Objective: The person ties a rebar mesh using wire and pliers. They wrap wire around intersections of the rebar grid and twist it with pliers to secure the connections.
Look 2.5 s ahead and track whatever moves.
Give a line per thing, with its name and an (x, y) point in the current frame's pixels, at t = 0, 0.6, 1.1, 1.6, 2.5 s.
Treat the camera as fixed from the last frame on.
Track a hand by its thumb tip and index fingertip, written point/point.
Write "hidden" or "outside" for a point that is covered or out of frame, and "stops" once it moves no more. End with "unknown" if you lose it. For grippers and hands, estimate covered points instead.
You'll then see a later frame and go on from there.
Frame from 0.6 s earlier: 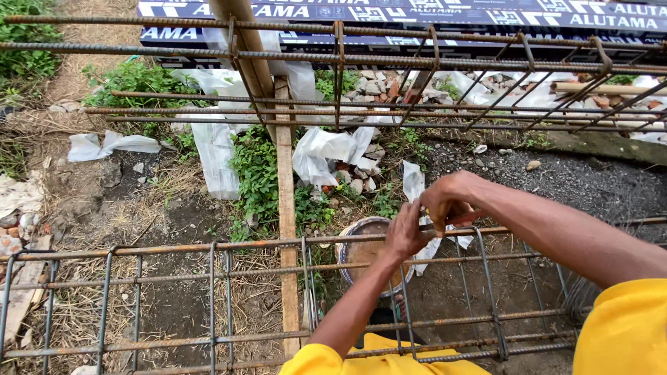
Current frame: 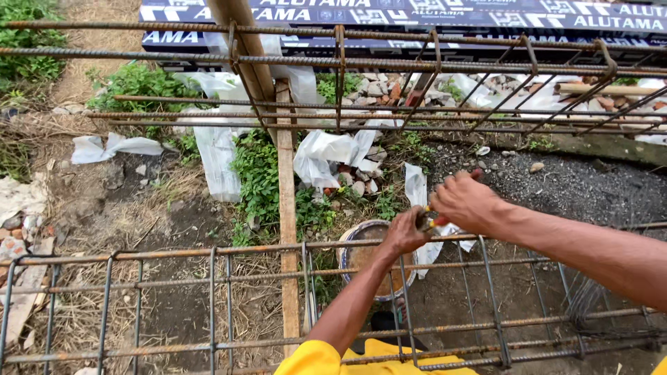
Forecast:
red-handled pliers: (439, 220) (463, 204) (458, 234) (457, 270) (470, 238)
left hand: (436, 233)/(426, 221) (440, 230)/(435, 215) (452, 241)/(453, 224) (461, 268)/(458, 253) (453, 246)/(458, 224)
right hand: (447, 217)/(452, 198) (472, 238)/(443, 202) (466, 251)/(480, 249) (462, 284)/(473, 279) (487, 248)/(485, 226)

